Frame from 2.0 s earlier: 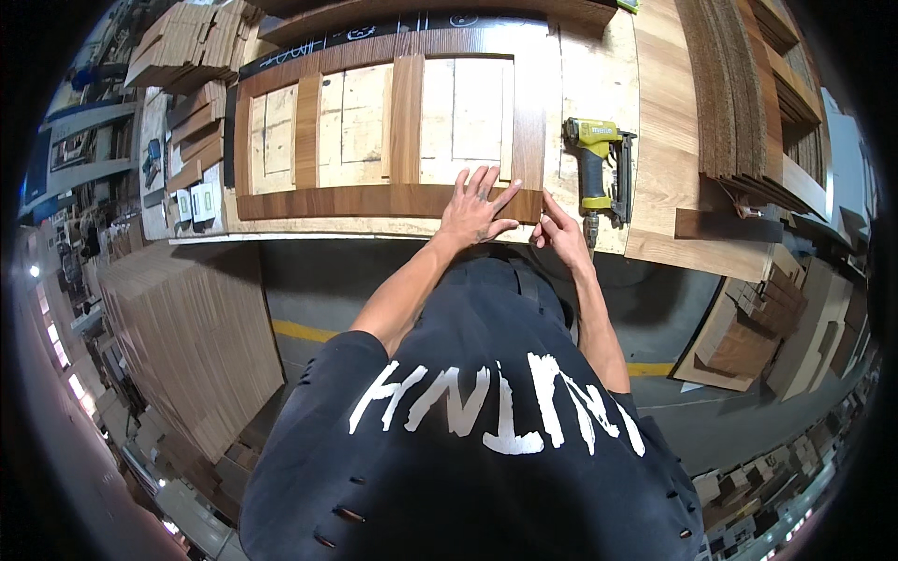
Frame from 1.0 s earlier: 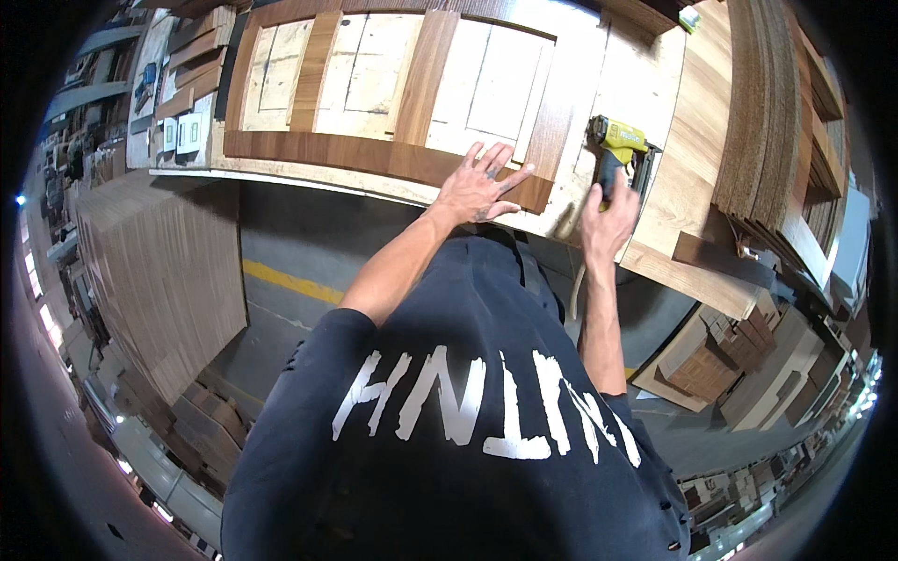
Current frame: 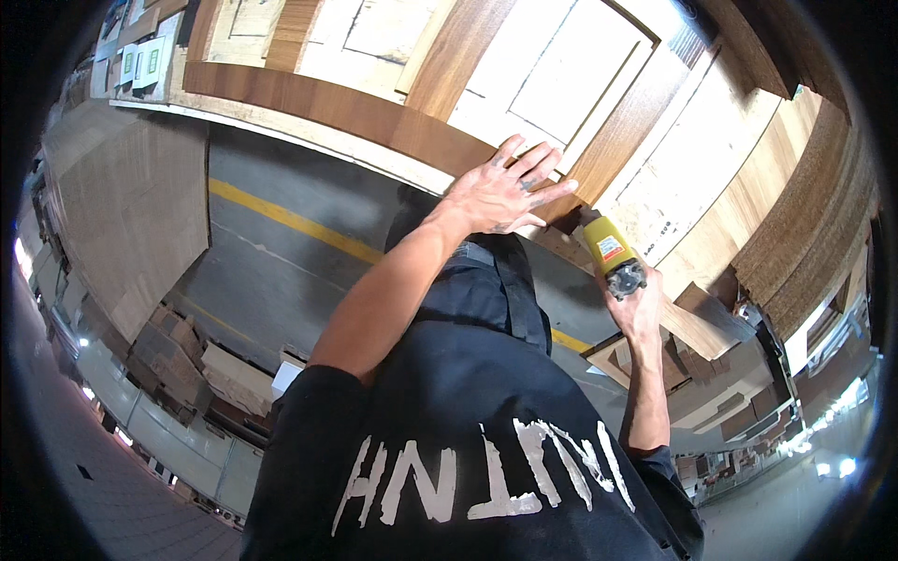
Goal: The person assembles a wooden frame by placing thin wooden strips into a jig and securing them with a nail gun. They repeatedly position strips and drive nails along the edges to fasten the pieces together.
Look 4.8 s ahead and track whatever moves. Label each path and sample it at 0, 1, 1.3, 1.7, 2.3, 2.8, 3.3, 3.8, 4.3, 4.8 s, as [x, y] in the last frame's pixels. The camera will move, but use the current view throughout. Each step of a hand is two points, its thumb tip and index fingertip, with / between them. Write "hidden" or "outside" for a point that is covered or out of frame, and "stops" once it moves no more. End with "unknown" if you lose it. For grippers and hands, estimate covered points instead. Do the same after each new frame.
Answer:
yellow nail gun: [610, 250] [604, 243] [600, 235] [606, 220] [529, 206] [493, 141] [475, 173] stops
left hand: [537, 223]/[575, 185] [536, 224]/[572, 185] [537, 222]/[574, 184] [528, 211]/[560, 168] [431, 166]/[460, 116] [405, 157]/[435, 107] [405, 161]/[436, 114] stops
right hand: [601, 273]/[612, 253] [603, 269]/[612, 247] [595, 261]/[605, 239] [596, 247]/[605, 230] [502, 221]/[524, 221] [467, 156]/[491, 159] [458, 191]/[480, 175] [472, 196]/[485, 172] stops

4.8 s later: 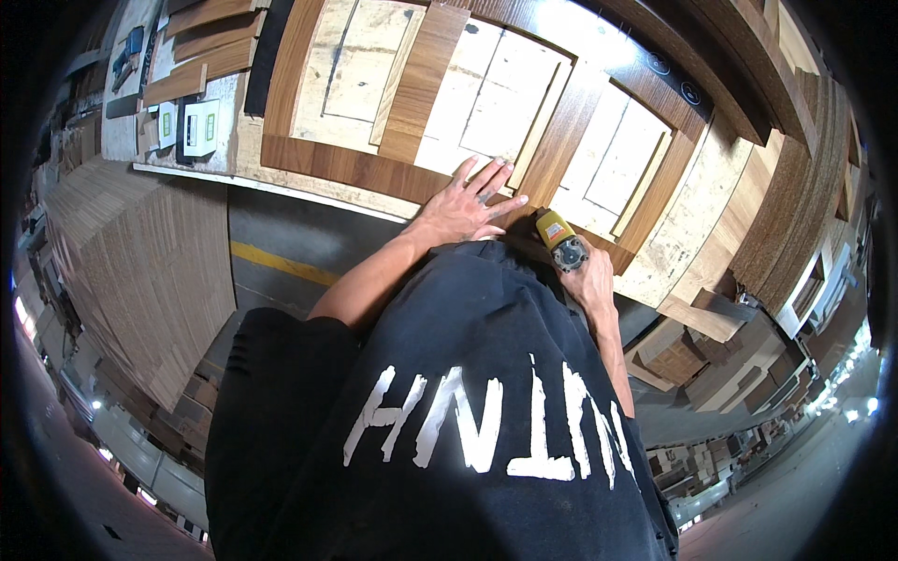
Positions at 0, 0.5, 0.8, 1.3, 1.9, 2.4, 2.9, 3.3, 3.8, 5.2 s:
yellow nail gun: [560, 238] [561, 237] [552, 232] [556, 243] [549, 226] [466, 166] [462, 186] [449, 195] [450, 195] [426, 203]
left hand: [503, 236]/[527, 199] [503, 235]/[526, 198] [500, 231]/[522, 197] [492, 227]/[512, 182] [393, 192]/[391, 138] [388, 192]/[401, 147] [390, 196]/[404, 155] unknown
right hand: [562, 258]/[567, 242] [565, 258]/[570, 243] [556, 254]/[560, 237] [563, 265]/[566, 245] [549, 252]/[553, 229] [463, 194]/[482, 186] [450, 210]/[466, 194] [444, 218]/[454, 198] [446, 219]/[455, 195] [415, 230]/[431, 210]

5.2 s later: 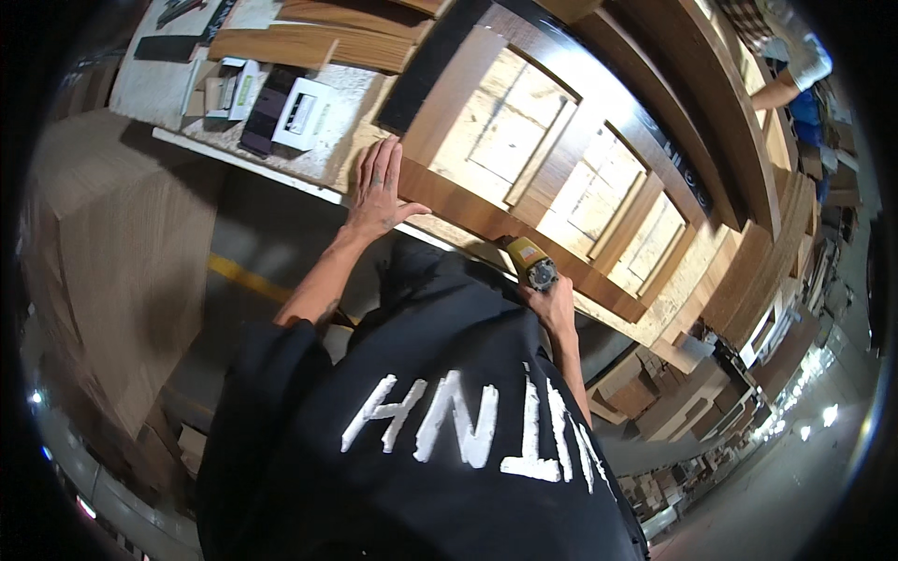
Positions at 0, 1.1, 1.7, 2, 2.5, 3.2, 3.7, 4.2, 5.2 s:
yellow nail gun: [532, 262] [464, 183] [468, 200] [471, 190] [470, 236] [479, 249] [538, 280] [520, 297] [481, 244]
left hand: [428, 211]/[403, 146] [422, 209]/[414, 150] [422, 204]/[417, 155] [421, 205]/[417, 156] [423, 214]/[427, 159] [416, 216]/[427, 168] [411, 208]/[430, 169] [400, 193]/[418, 155] [407, 206]/[401, 147]
right hand: [523, 285]/[532, 269] [463, 212]/[471, 186] [457, 231]/[474, 202] [460, 223]/[477, 195] [474, 261]/[477, 233] [501, 277]/[493, 232] [530, 309]/[546, 280] [515, 317]/[529, 298] [459, 262]/[481, 252]

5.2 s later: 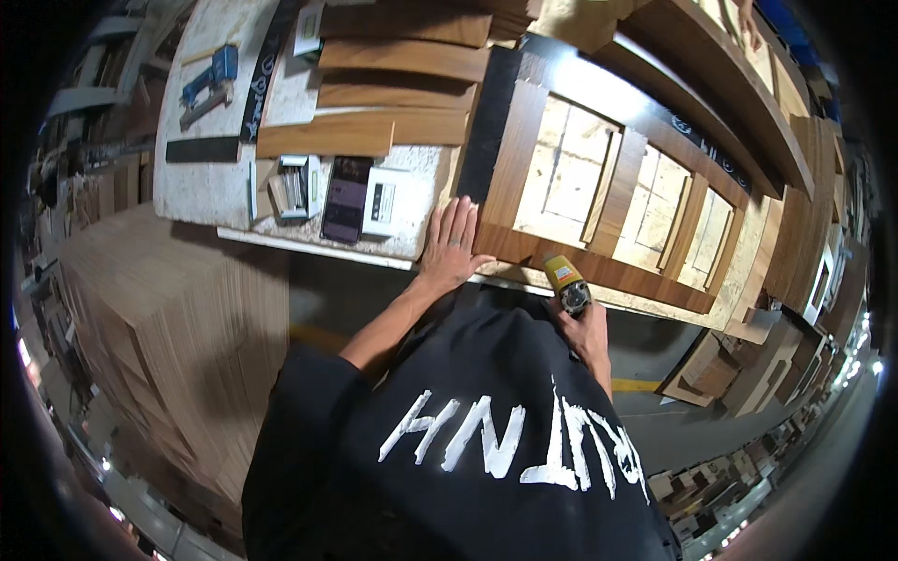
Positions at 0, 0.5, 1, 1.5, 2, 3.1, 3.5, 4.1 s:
yellow nail gun: [567, 283] [565, 280] [539, 280] [537, 278] [538, 281] [546, 263] stops
left hand: [492, 261]/[475, 210] [491, 260]/[470, 217] [491, 260]/[494, 222] [502, 263]/[499, 218] [499, 266]/[502, 228] stops
right hand: [553, 304]/[568, 290] [559, 303]/[566, 280] [550, 305]/[550, 276] [551, 301]/[549, 270] [556, 305]/[549, 272] [565, 290]/[549, 243] [559, 294]/[548, 249] [556, 292]/[549, 247]

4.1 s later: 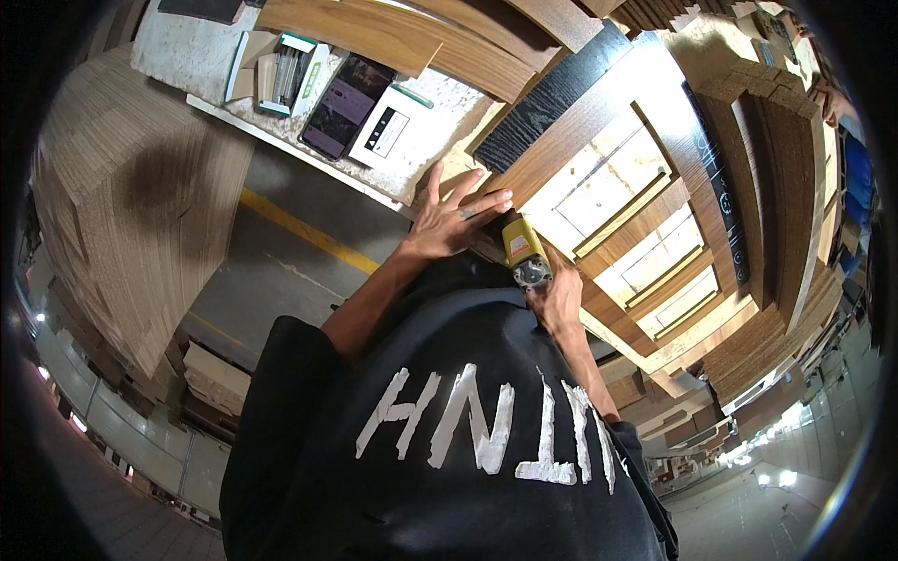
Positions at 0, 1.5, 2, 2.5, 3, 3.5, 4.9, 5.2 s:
yellow nail gun: [525, 252] [512, 237] [545, 263] [564, 316] [587, 342] [669, 353] stops
wooden frame with three openings: [634, 238] [634, 238] [634, 238] [634, 238] [634, 238] [634, 211] stops
left hand: [485, 230]/[510, 205] [483, 224]/[486, 174] [489, 225]/[487, 176] [486, 232]/[481, 181] [501, 216]/[472, 169] [475, 158]/[428, 132] [493, 167]/[456, 143] [495, 173]/[459, 153]
right hand: [526, 288]/[541, 242] [515, 272]/[528, 229] [534, 285]/[550, 263] [546, 314]/[553, 314] [575, 338]/[574, 337] [658, 351]/[668, 355] [647, 321]/[662, 327] [655, 322]/[671, 329]

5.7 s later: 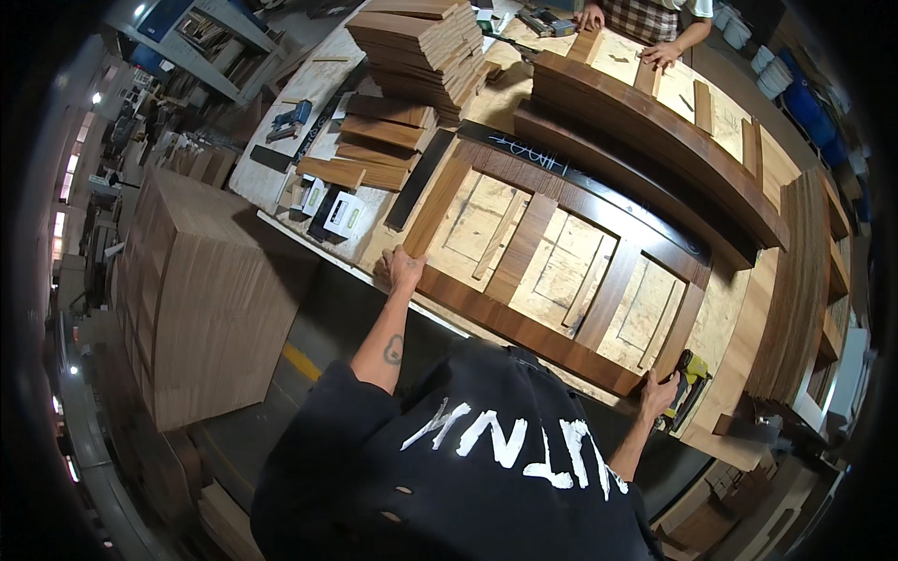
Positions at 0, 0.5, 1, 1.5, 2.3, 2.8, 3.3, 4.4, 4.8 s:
left hand: [426, 259]/[402, 252] [429, 265]/[400, 256] [431, 266]/[400, 255] [434, 264]/[404, 256] [424, 262]/[394, 253] [421, 260]/[393, 248] [417, 255]/[389, 243] [430, 252]/[401, 229] [431, 233]/[411, 204]

